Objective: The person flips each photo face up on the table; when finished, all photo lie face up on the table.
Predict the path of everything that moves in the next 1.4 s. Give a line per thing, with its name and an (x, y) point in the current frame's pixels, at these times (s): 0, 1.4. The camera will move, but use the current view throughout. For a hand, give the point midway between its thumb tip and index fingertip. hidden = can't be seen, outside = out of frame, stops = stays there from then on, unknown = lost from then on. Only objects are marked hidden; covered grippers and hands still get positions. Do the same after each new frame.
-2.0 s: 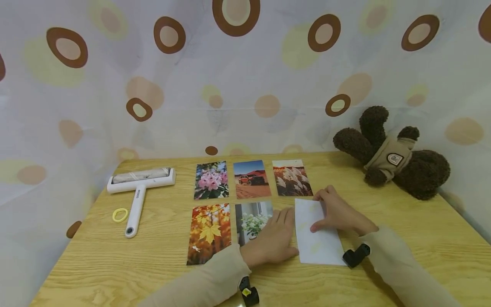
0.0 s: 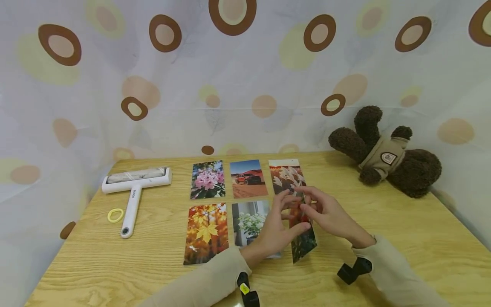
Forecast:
left hand: (302, 202) (303, 226)
right hand: (301, 196) (309, 217)

